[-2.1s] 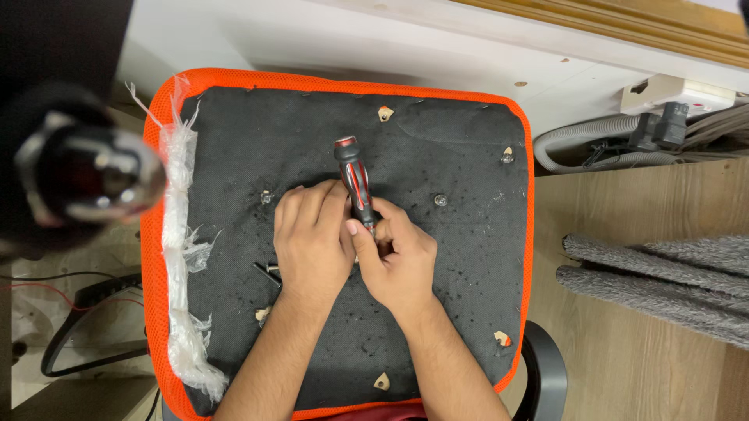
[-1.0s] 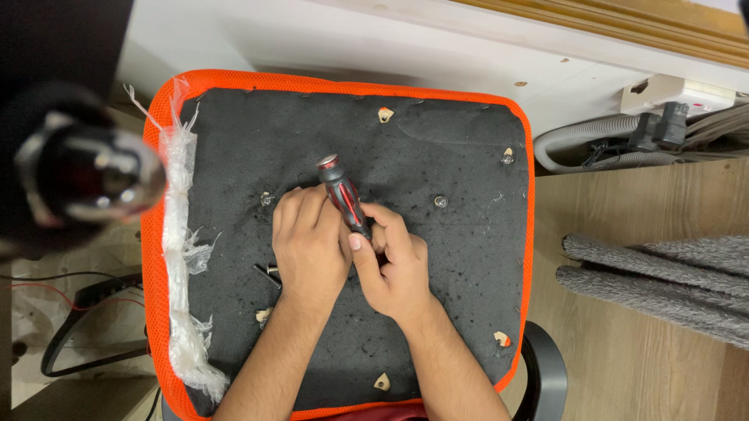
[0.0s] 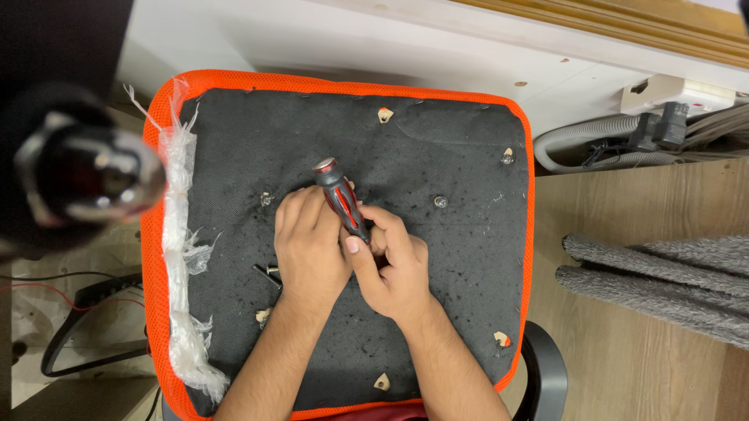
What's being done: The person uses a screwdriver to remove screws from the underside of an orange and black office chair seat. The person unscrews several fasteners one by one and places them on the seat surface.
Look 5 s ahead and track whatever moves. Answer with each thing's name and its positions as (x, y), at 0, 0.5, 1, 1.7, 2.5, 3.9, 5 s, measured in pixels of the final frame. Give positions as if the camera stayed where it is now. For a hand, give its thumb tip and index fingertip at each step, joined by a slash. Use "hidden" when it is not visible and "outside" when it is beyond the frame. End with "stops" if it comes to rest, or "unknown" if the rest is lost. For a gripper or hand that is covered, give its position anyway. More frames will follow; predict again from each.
red and black screwdriver: (346, 209) (346, 210) (347, 209) (349, 208) (348, 209) (345, 213) (393, 201)
right hand: (352, 238)/(358, 210) (349, 239)/(357, 211) (350, 238)/(358, 210) (350, 239)/(360, 209) (349, 239)/(359, 211) (346, 242)/(354, 213) (386, 233)/(402, 204)

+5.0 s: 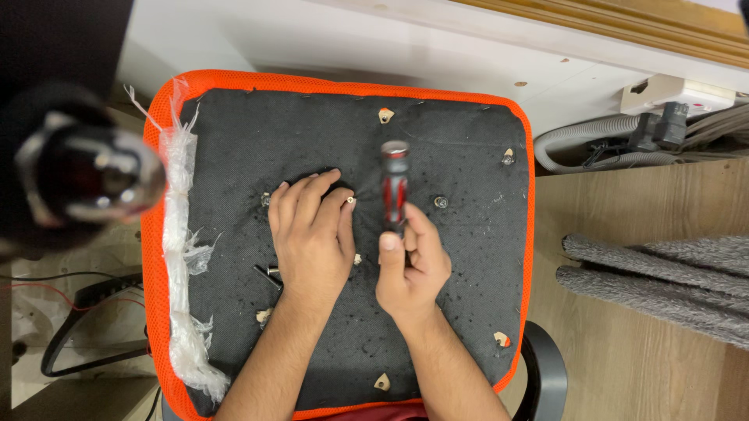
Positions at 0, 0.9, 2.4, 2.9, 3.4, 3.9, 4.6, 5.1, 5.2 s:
red and black screwdriver: (394, 201) (414, 268) (393, 260) (388, 229) (391, 232) (392, 225) (406, 224) (410, 223) (407, 232)
right hand: (388, 233)/(403, 204) (381, 250)/(400, 231) (352, 245)/(369, 214) (345, 220)/(370, 197) (357, 210)/(349, 194) (350, 206)/(348, 190) (363, 207)/(355, 189) (359, 204)/(353, 194) (354, 206)/(358, 198)

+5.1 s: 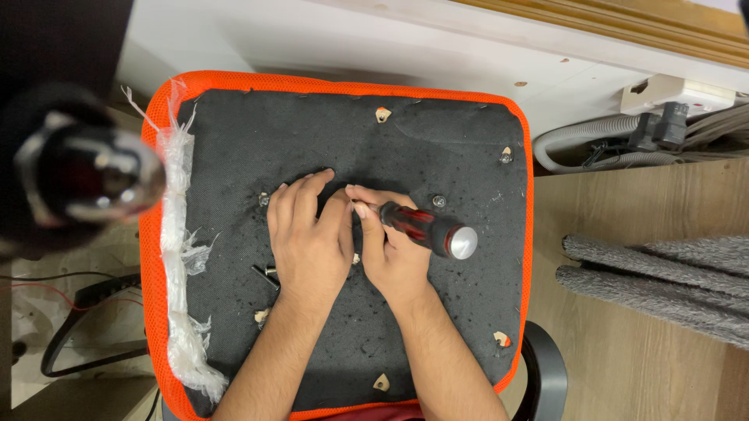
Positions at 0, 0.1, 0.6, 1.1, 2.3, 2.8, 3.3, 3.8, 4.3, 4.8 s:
red and black screwdriver: (410, 222) (406, 232) (402, 227) (413, 218) (392, 231) (398, 248) (384, 235) (391, 239) (397, 234) (381, 244)
right hand: (359, 204)/(353, 194) (353, 206)/(357, 198) (353, 204)/(355, 198) (366, 202)/(362, 196) (359, 208)/(348, 196) (355, 217)/(353, 203) (357, 213)/(348, 202) (349, 212)/(352, 203) (354, 209)/(354, 205) (344, 209)/(352, 206)

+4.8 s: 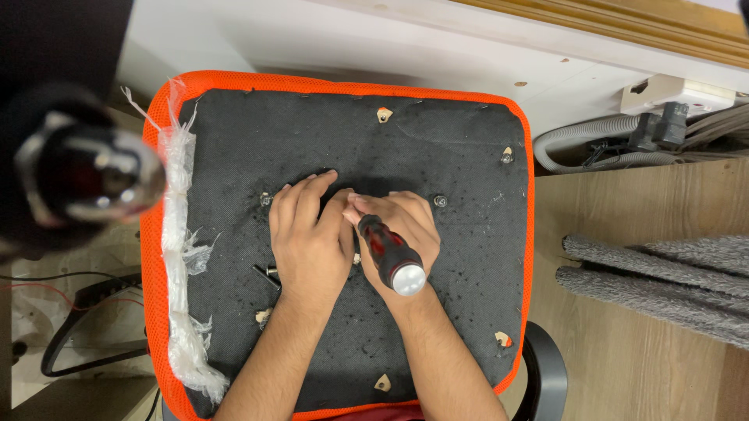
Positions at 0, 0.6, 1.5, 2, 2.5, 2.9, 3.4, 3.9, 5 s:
red and black screwdriver: (382, 243) (402, 235) (394, 238) (396, 246) (407, 252) (413, 227) (398, 246) (396, 244) (386, 246)
left hand: (346, 202)/(346, 194) (348, 203)/(346, 191) (347, 202)/(345, 192) (350, 201)/(339, 176) (351, 201)/(342, 178) (348, 201)/(346, 190) (347, 203)/(347, 187) stops
right hand: (344, 208)/(353, 205) (349, 203)/(355, 199) (347, 211)/(353, 205) (355, 214)/(346, 197) (358, 209)/(353, 199) (366, 209)/(359, 192) (356, 215)/(352, 194) (352, 214)/(353, 197) (349, 214)/(357, 210)

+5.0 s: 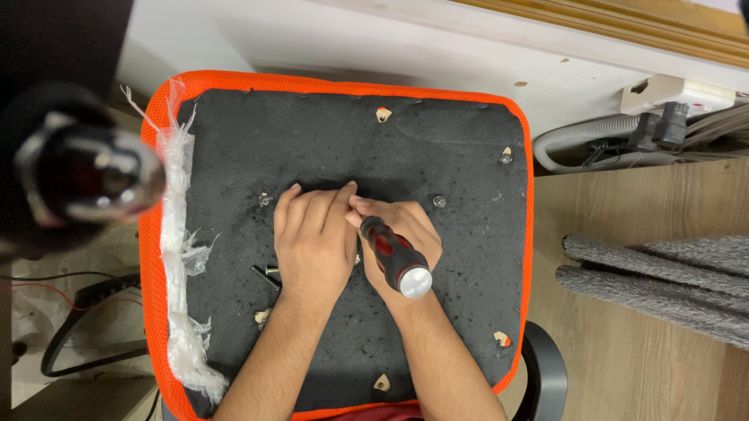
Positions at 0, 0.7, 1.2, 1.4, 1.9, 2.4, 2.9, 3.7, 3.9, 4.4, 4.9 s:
red and black screwdriver: (386, 246) (387, 251) (392, 252) (393, 258) (395, 158) (353, 184) (350, 180) (362, 197) (349, 179) (342, 185) (359, 206)
left hand: (353, 203)/(351, 185) (352, 204)/(352, 191) (346, 202)/(344, 190) (346, 204)/(345, 191) (353, 203)/(346, 192) (352, 201)/(347, 194) (351, 202)/(348, 193) (352, 204)/(348, 197) (351, 202)/(347, 197) (347, 205)/(345, 210) (346, 208)/(344, 212)
right hand: (348, 213)/(357, 209) (341, 215)/(356, 207) (344, 217)/(356, 211) (343, 212)/(349, 203) (398, 212)/(392, 219) (375, 224)/(381, 242) (372, 225)/(377, 240) (385, 239)/(384, 241) (371, 224)/(378, 244) (368, 231)/(375, 244) (379, 242)/(381, 245)

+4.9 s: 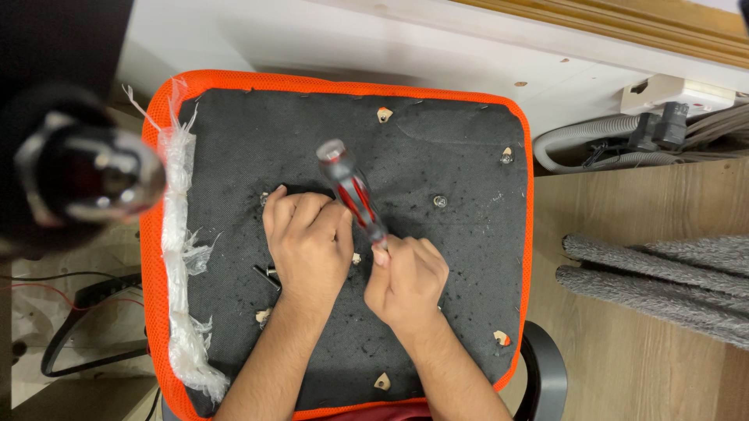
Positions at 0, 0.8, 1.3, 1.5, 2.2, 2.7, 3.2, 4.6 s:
red and black screwdriver: (359, 206) (343, 183) (491, 220) (479, 243) (404, 275) (409, 251) (405, 246) (390, 252)
left hand: (346, 208)/(344, 211) (346, 206)/(346, 210) (351, 201)/(344, 192) (355, 203)/(347, 188) (347, 202)/(350, 193) stops
right hand: (379, 241)/(381, 245) (362, 227)/(372, 244) (430, 242)/(417, 233) (406, 227)/(398, 215) (356, 225)/(356, 213) (363, 219)/(355, 207) (360, 215)/(356, 201) (356, 216)/(351, 203)

